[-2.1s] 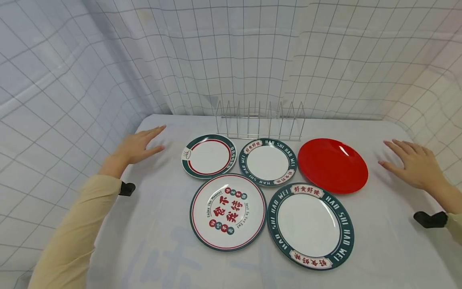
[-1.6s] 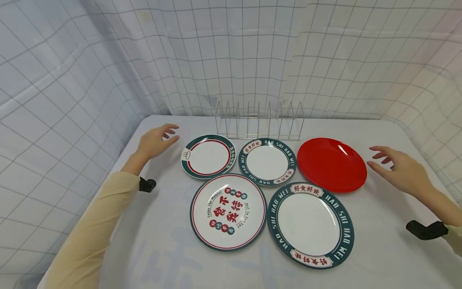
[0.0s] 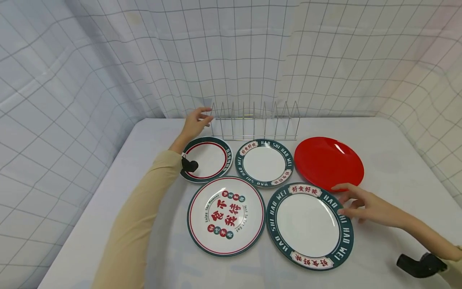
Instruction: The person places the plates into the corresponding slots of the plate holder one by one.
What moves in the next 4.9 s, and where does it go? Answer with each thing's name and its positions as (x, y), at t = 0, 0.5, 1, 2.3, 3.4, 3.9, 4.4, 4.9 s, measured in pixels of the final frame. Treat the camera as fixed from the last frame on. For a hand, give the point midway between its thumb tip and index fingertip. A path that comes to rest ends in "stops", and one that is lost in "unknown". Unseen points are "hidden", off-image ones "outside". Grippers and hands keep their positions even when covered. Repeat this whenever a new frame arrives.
large white plate with wide teal lettered rim: (310, 226) (310, 226) (309, 226) (311, 226) (312, 226) (316, 219) (315, 199) (300, 180)
right hand: (328, 200) (323, 202) (320, 204) (319, 205) (321, 201) (326, 194) (331, 179) (317, 162)

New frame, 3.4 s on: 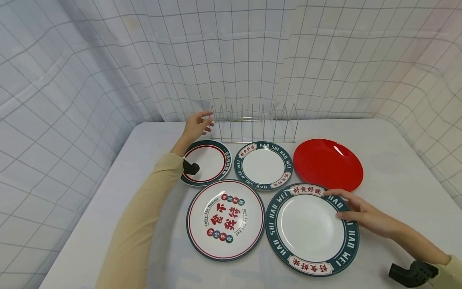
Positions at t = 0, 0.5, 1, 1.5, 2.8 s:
large white plate with wide teal lettered rim: (312, 229) (316, 221) (314, 202) (300, 182) (261, 134)
right hand: (321, 203) (325, 196) (330, 181) (316, 164) (277, 117)

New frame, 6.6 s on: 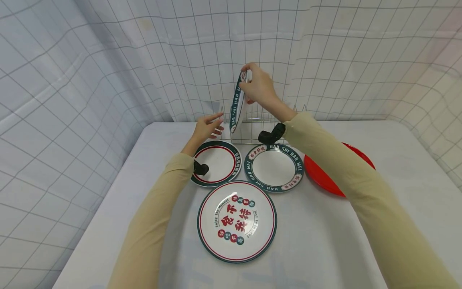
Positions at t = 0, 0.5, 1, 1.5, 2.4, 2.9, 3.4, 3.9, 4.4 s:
large white plate with wide teal lettered rim: (238, 102) (235, 108) (236, 113) (236, 114) (237, 110) stops
right hand: (235, 76) (227, 84) (225, 88) (225, 89) (238, 101) (253, 121) (264, 150) (273, 178) (271, 198)

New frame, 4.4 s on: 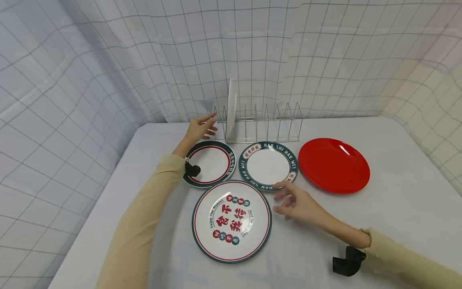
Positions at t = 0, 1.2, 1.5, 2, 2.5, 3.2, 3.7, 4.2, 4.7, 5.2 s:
large white plate with red Chinese characters in the center: (232, 222) (231, 222) (231, 222) (231, 222) (232, 221) (235, 221) (237, 221) (247, 217) (258, 208) (268, 186)
right hand: (266, 198) (248, 205) (247, 205) (245, 203) (247, 202) (247, 203) (250, 200) (259, 197) (273, 189) (284, 172)

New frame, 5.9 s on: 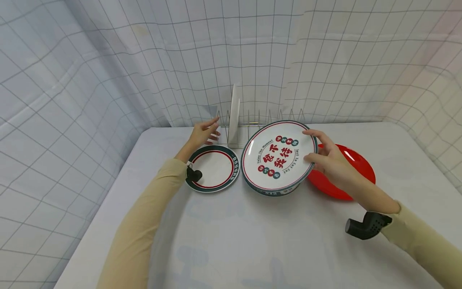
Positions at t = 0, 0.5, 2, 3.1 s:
large white plate with red Chinese characters in the center: (279, 157) (276, 136) (261, 111) (250, 109)
right hand: (295, 142) (290, 123) (265, 100) (245, 94)

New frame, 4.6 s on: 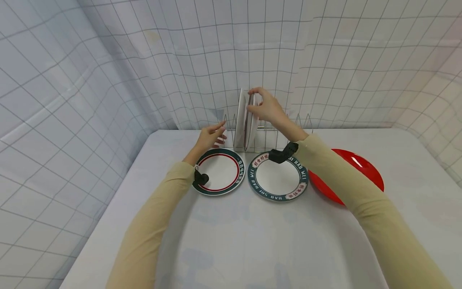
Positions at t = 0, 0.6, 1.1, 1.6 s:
right hand: (240, 100) (240, 98) (241, 102) (258, 107)

